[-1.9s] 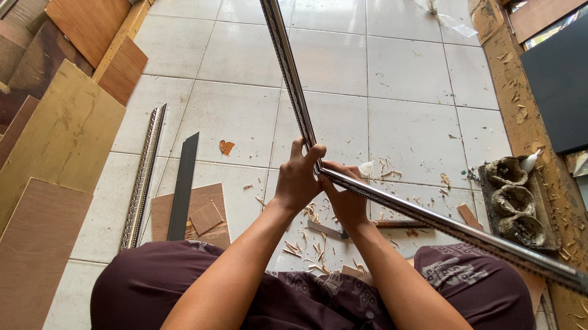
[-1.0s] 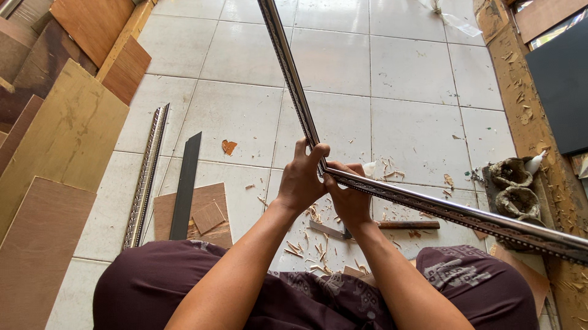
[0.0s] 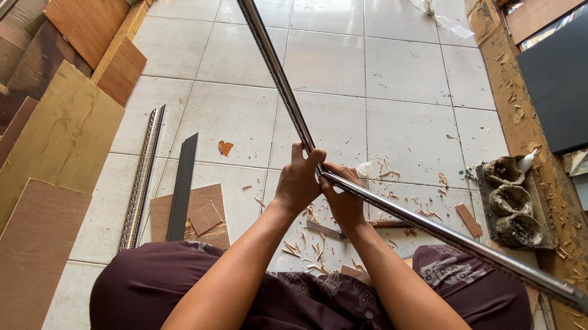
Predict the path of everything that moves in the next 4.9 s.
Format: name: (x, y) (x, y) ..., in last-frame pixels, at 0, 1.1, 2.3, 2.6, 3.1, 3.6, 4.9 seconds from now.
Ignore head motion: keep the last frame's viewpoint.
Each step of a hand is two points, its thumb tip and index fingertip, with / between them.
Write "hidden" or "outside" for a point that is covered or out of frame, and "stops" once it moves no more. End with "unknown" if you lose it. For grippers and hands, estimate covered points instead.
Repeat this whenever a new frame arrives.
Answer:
L-shaped silver frame section: (321, 171) (317, 173) (309, 174) (309, 174) (309, 174) (310, 174) (304, 171)
small white glue bottle: (363, 170) (363, 170) (335, 174) (335, 174) (335, 175) (334, 174) hidden
left hand: (318, 178)/(322, 159) (320, 183)/(320, 163) (307, 182)/(314, 166) (307, 182)/(314, 166) (307, 181)/(313, 166) (307, 181)/(313, 166) (307, 179)/(303, 161)
right hand: (320, 178)/(323, 164) (320, 183)/(320, 165) (328, 180)/(325, 172) (328, 182)/(326, 175) (326, 183)/(326, 179) (327, 183)/(327, 180) (346, 178)/(349, 156)

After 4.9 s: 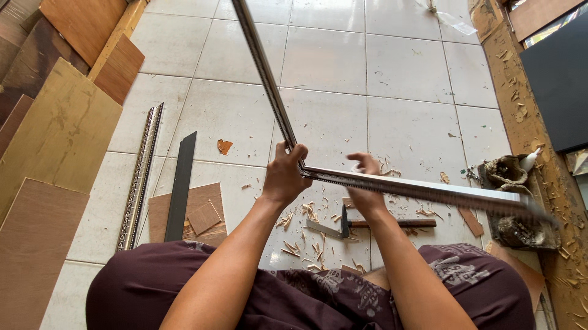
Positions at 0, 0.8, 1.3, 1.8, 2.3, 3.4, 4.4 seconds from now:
L-shaped silver frame section: (304, 171) (310, 176) (317, 177) (325, 174) (336, 173) (305, 169) (306, 169)
small white glue bottle: hidden hidden hidden hidden hidden (333, 166) (321, 174)
left hand: (307, 178)/(304, 160) (323, 187)/(312, 163) (332, 190)/(320, 157) (338, 191)/(321, 136) (344, 186)/(346, 151) (285, 157)/(271, 153) (286, 156)/(272, 153)
right hand: (347, 177)/(350, 155) (332, 164)/(333, 164) (347, 154)/(344, 158) (358, 153)/(354, 158) (351, 153)/(347, 158) (325, 171)/(330, 167) (313, 176)/(314, 173)

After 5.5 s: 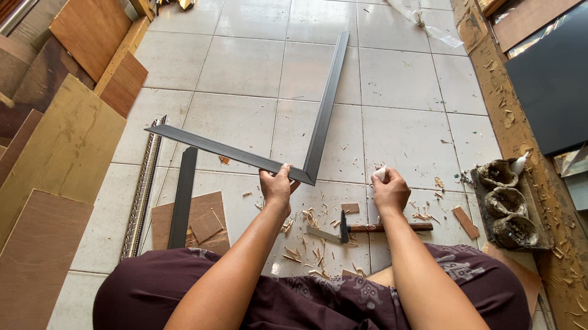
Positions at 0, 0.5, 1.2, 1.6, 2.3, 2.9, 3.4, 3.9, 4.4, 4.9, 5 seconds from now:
L-shaped silver frame section: (309, 177) (311, 176) (310, 182) (314, 176) (325, 181) (317, 182) stops
long silver frame molding: (144, 187) (144, 187) (144, 187) (144, 187) (144, 187) (144, 187) (144, 187) (144, 187) (163, 173) (200, 98) (239, 120)
left hand: (288, 166)/(273, 164) (289, 164)/(274, 164) (291, 168)/(279, 165) (304, 165)/(291, 159) (301, 161)/(302, 162) (292, 167)/(287, 164) (290, 168)/(289, 164) (169, 167)/(164, 171) (164, 229)/(144, 219) (183, 144)/(183, 138) (202, 160)/(203, 149)
right hand: (373, 177)/(378, 171) (322, 194)/(311, 173) (318, 189)/(319, 168) (313, 184)/(325, 175) (349, 162)/(333, 157) (336, 168)/(324, 178) (326, 186)/(329, 174) (287, 156)/(276, 175) (172, 145)/(172, 162) (189, 109)/(198, 107) (282, 77)/(285, 75)

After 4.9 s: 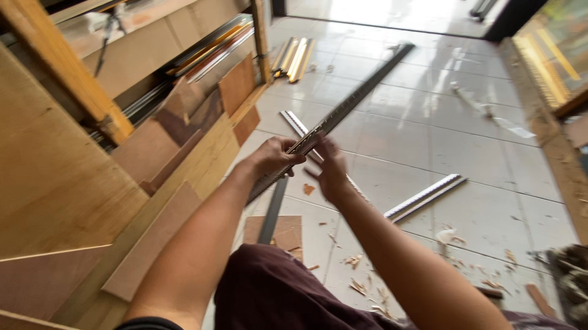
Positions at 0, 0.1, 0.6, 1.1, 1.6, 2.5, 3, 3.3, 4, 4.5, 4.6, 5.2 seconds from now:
long silver frame molding: (322, 130) (344, 150) (360, 179) (321, 171) (319, 170) (325, 170) (331, 167) (341, 176) (328, 163) stops
short silver molding with black back: (274, 209) (274, 209) (274, 209) (277, 201) (310, 191) (445, 211) (448, 203) (449, 202) (447, 201) (450, 201) (450, 200) (456, 191)
left hand: (306, 158)/(304, 155) (318, 171)/(315, 165) (360, 208)/(351, 202) (286, 210)/(269, 199) (326, 202)/(331, 205) (367, 249)/(368, 223) (385, 254)/(381, 222) (405, 284)/(397, 253) (382, 257)/(379, 227) (378, 249)/(376, 229) (375, 249)/(378, 226) (392, 243)/(391, 223)
right hand: (321, 134)/(319, 136) (387, 125)/(385, 124) (427, 207)/(409, 212) (353, 204)/(340, 206) (350, 207)/(350, 214) (410, 228)/(407, 233) (405, 228)/(418, 226) (409, 229)/(423, 227) (408, 227)/(425, 226) (415, 225)/(427, 225) (413, 225)/(429, 225) (425, 221)/(437, 211)

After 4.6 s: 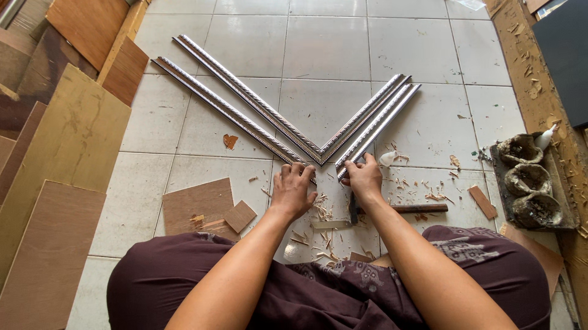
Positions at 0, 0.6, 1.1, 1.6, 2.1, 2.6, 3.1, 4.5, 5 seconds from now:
long silver frame molding: (234, 113) (235, 110) (236, 114) (236, 113) (244, 121) (248, 113) stops
left hand: (314, 196)/(312, 170) (329, 187)/(326, 163) (317, 183)/(320, 154) (306, 178)/(304, 153) (322, 190)/(317, 164) (322, 188)/(312, 156) stops
right hand: (349, 161)/(367, 154) (359, 155)/(373, 139) (355, 157)/(359, 144) (350, 166)/(357, 150) (345, 170)/(353, 149) (333, 170)/(329, 157) (337, 164)/(333, 157) (336, 164)/(332, 154) (331, 171)/(328, 160)

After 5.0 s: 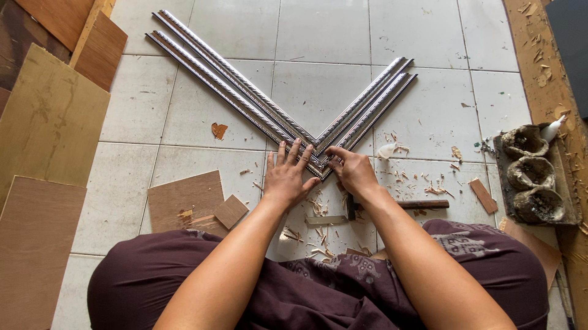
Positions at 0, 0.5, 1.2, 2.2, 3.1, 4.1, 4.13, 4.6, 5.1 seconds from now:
small white glue bottle: (387, 150) (387, 150) (387, 150) (387, 150) (385, 152) (333, 193) stops
left hand: (320, 180)/(311, 147) (318, 182)/(306, 154) (317, 181)/(317, 165) (315, 178)/(320, 163) (316, 175)/(325, 182) stops
right hand: (327, 163)/(324, 151) (326, 163)/(323, 150) (326, 164)/(324, 151) (338, 164)/(325, 148) (371, 163)/(387, 162) (333, 201)/(337, 194) (332, 201)/(337, 195) (329, 197)/(337, 194) (329, 198)/(336, 195)

